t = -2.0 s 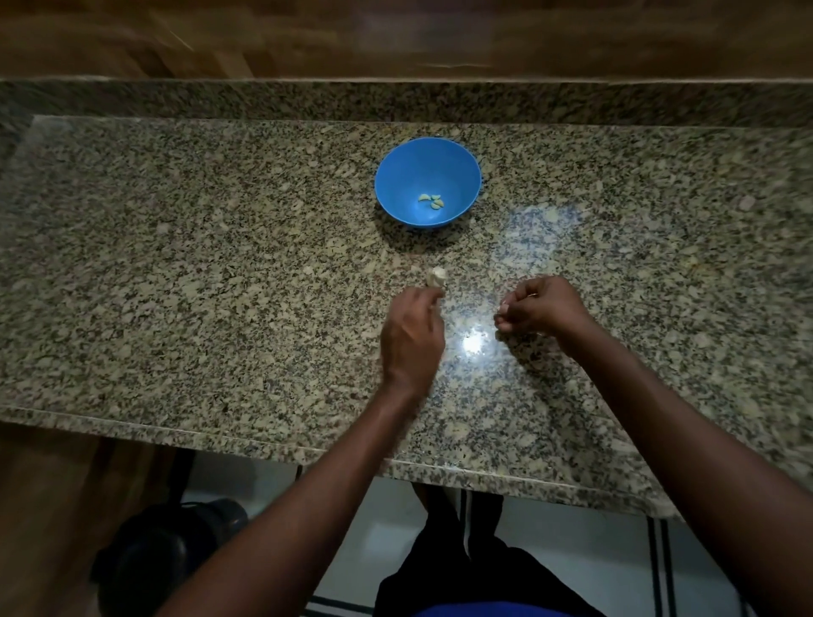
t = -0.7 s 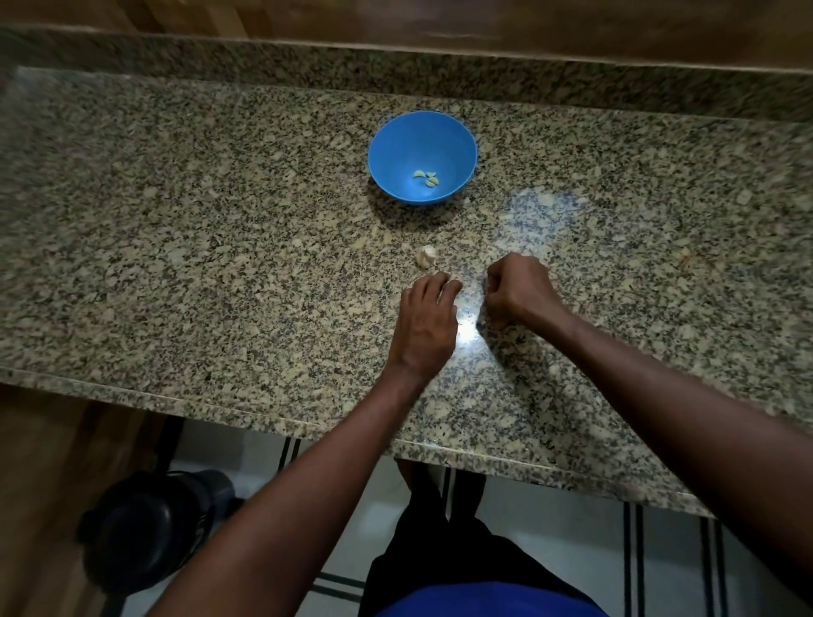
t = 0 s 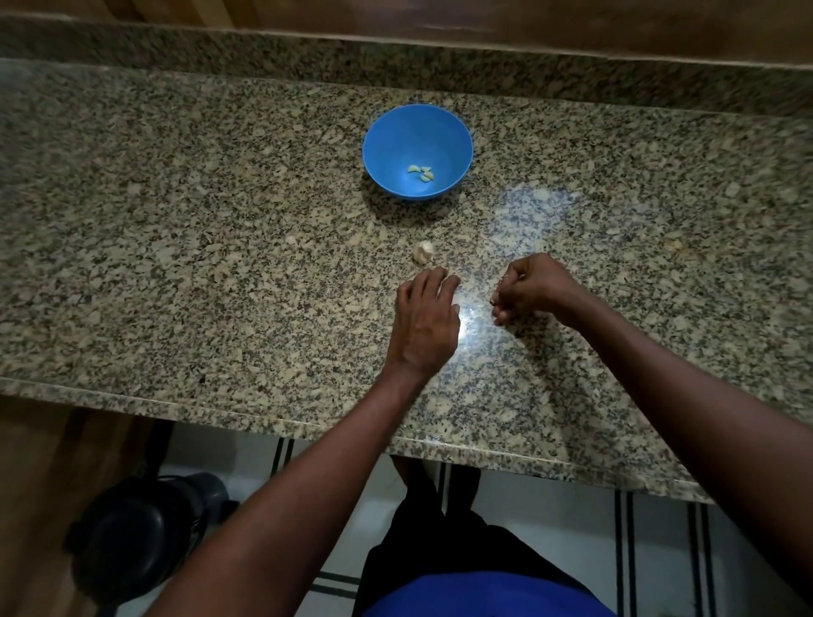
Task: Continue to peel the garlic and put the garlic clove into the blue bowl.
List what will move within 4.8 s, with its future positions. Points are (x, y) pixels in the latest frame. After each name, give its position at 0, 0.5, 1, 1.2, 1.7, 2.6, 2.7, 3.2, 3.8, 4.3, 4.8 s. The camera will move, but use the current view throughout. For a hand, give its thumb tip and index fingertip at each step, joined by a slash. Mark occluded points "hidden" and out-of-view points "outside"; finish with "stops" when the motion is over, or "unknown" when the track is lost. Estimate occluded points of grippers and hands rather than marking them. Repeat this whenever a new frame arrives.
garlic clove: hidden hidden (509, 290) (517, 284) (519, 270) (522, 271) (519, 273) (518, 275) (510, 291) (513, 296) (519, 289)
left hand: (452, 307)/(453, 283) (467, 316)/(454, 283) (499, 293)/(504, 282) (515, 295)/(510, 282) (519, 275)/(514, 261) (518, 276)/(512, 271) (513, 277)/(513, 268) (508, 282)/(518, 270) (503, 291)/(498, 287) (506, 297)/(502, 296) (515, 287)/(513, 280)
right hand: (505, 302)/(508, 302) (503, 302)/(502, 302) (512, 293)/(509, 302) (519, 286)/(526, 292) (520, 276)/(527, 279) (524, 278)/(530, 272) (522, 277)/(527, 273) (531, 279)/(535, 283) (518, 298)/(514, 297) (521, 303)/(525, 321) (523, 296)/(530, 301)

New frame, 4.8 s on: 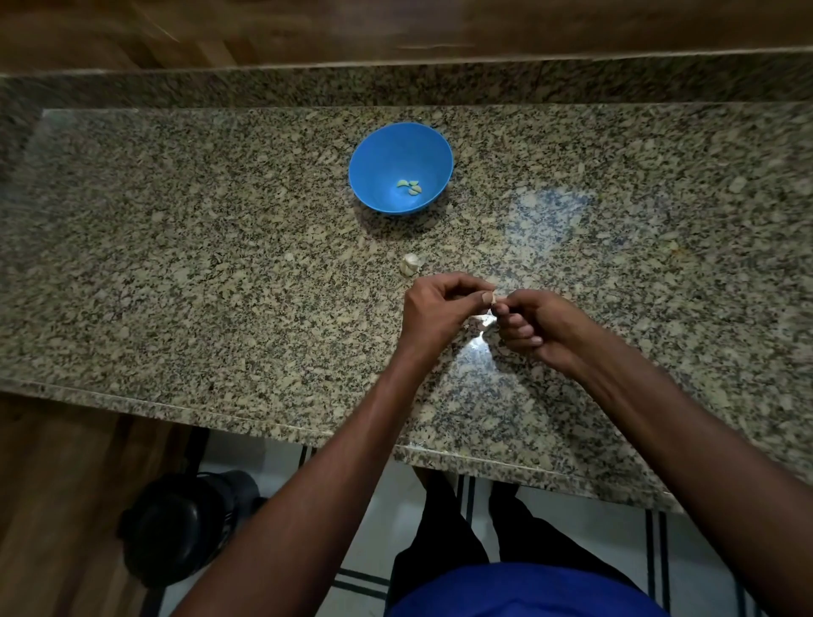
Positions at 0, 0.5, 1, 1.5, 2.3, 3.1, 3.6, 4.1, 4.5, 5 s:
left hand: (487, 298)/(486, 290) (484, 296)/(482, 293) (475, 307)/(480, 307) (463, 314)/(466, 309) (489, 300)/(493, 285) (490, 311)/(492, 312) (501, 307)/(499, 283) (494, 299)/(498, 284) (502, 299)/(499, 289) (502, 303)/(497, 294)
right hand: (500, 305)/(503, 311) (495, 301)/(491, 324) (499, 303)/(491, 321) (499, 298)/(489, 307) (501, 303)/(494, 320) (512, 311)/(507, 321) (515, 303)/(510, 313) (507, 307)/(517, 315) (508, 293)/(509, 296) (509, 297)/(510, 297)

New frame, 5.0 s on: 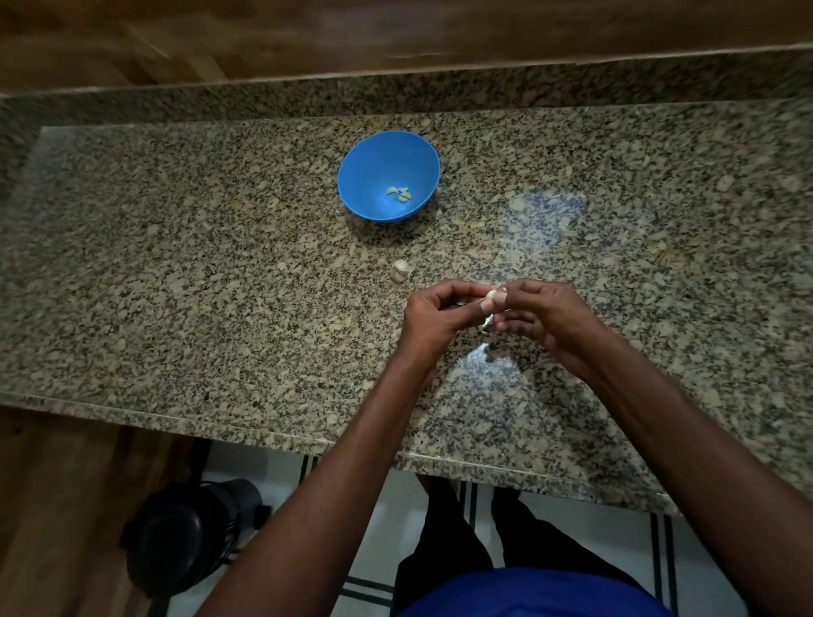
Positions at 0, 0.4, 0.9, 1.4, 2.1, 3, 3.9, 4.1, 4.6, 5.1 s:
right hand: (495, 301)/(497, 301) (502, 309)/(500, 303) (496, 304)/(490, 306) (500, 309)/(496, 305) (508, 304)/(505, 317) (497, 322)/(504, 315) (504, 302)/(510, 323) (504, 302)/(509, 324) (515, 312)/(531, 334) (511, 318)/(532, 337)

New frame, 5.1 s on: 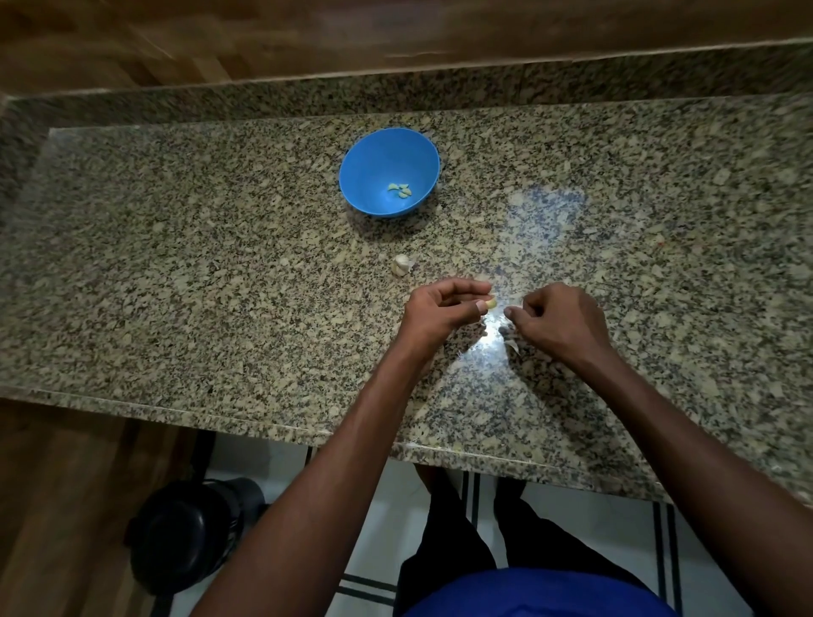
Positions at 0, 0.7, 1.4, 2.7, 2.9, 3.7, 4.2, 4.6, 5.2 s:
garlic clove: (490, 303) (492, 301) (497, 298) (473, 269) stops
garlic skin scraps: (490, 331) (490, 331) (490, 331) (490, 331) (490, 331) (499, 336) (515, 322) (447, 324) (424, 343)
left hand: (486, 309)/(486, 294) (486, 308)/(488, 295) (496, 304)/(496, 289) (456, 295)/(460, 284) (521, 339)/(494, 306) (490, 331)/(492, 327) (501, 319)/(504, 313) (439, 322)/(442, 313) (417, 340)/(421, 331)
right hand: (510, 309)/(531, 328) (506, 312)/(506, 308) (505, 299)/(509, 302) (525, 313)/(516, 315) (540, 314)/(530, 310) (558, 318)/(554, 320) (571, 322)/(565, 316) (506, 327)/(499, 318) (503, 334)/(492, 340)

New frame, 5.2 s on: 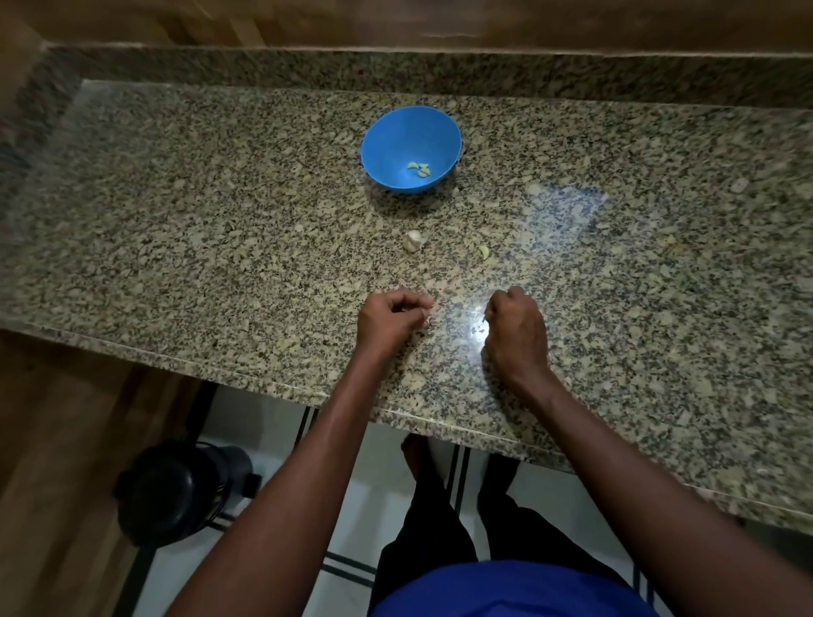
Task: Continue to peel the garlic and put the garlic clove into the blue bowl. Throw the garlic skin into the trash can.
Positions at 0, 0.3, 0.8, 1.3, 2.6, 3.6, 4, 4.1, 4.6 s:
garlic skin scraps: (428, 314) (418, 326) (195, 396) outside hidden hidden hidden hidden hidden
left hand: (422, 313)/(426, 305) (414, 328)/(417, 320) (202, 397)/(191, 388) outside (159, 504)/(164, 494) (9, 458)/(22, 446) (209, 344)/(226, 338) (270, 322)/(289, 318) (402, 271)/(391, 250)
right hand: (507, 316)/(495, 322) (482, 313)/(480, 318) (232, 383)/(217, 386) outside (168, 488)/(169, 487) (30, 441)/(31, 447) (267, 341)/(253, 349) (340, 325)/(326, 333) (475, 255)/(488, 250)

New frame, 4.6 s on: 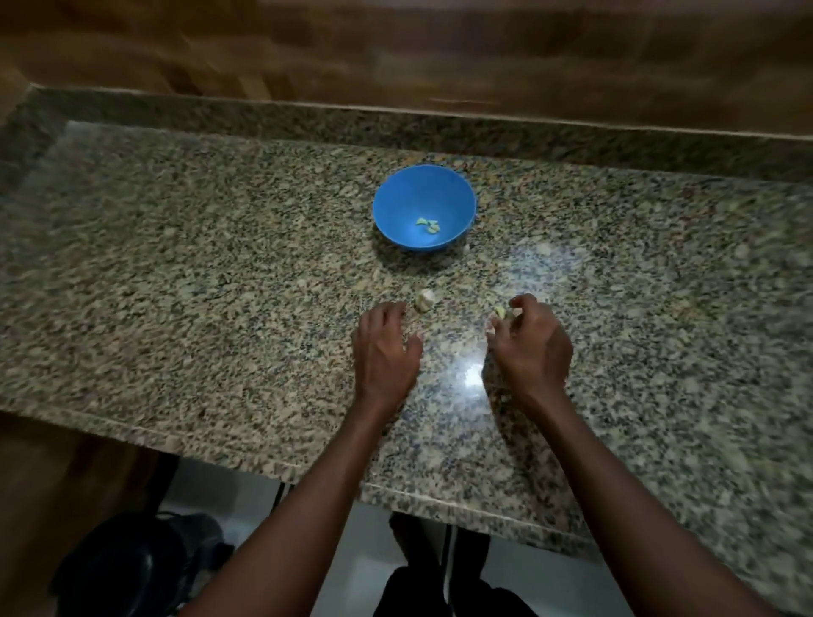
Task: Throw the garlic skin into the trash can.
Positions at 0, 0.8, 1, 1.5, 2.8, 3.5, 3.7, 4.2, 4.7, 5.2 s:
partial garlic bulb: (426, 300) (426, 300) (432, 300) (448, 312) (423, 311) hidden hidden hidden (407, 348) (407, 348)
garlic clove: hidden hidden hidden hidden (470, 322) (480, 336) (481, 338) (499, 355) (503, 358) (506, 361)
left hand: (417, 333)/(403, 309) (415, 321)/(397, 286) (418, 313)/(428, 281) (446, 324)/(442, 300) (425, 317)/(427, 292) (474, 334)/(472, 330) (474, 338)/(472, 335) (499, 355)/(496, 354) (477, 369)/(472, 337) (478, 370)/(464, 324)
right hand: (496, 318)/(508, 312) (437, 216)/(431, 212) (461, 255)/(460, 255) (460, 317)/(459, 315) (474, 326)/(464, 322) (485, 343)/(493, 345) (485, 343)/(493, 346) (505, 360)/(511, 361) (501, 363)/(512, 360) (506, 349)/(505, 351)

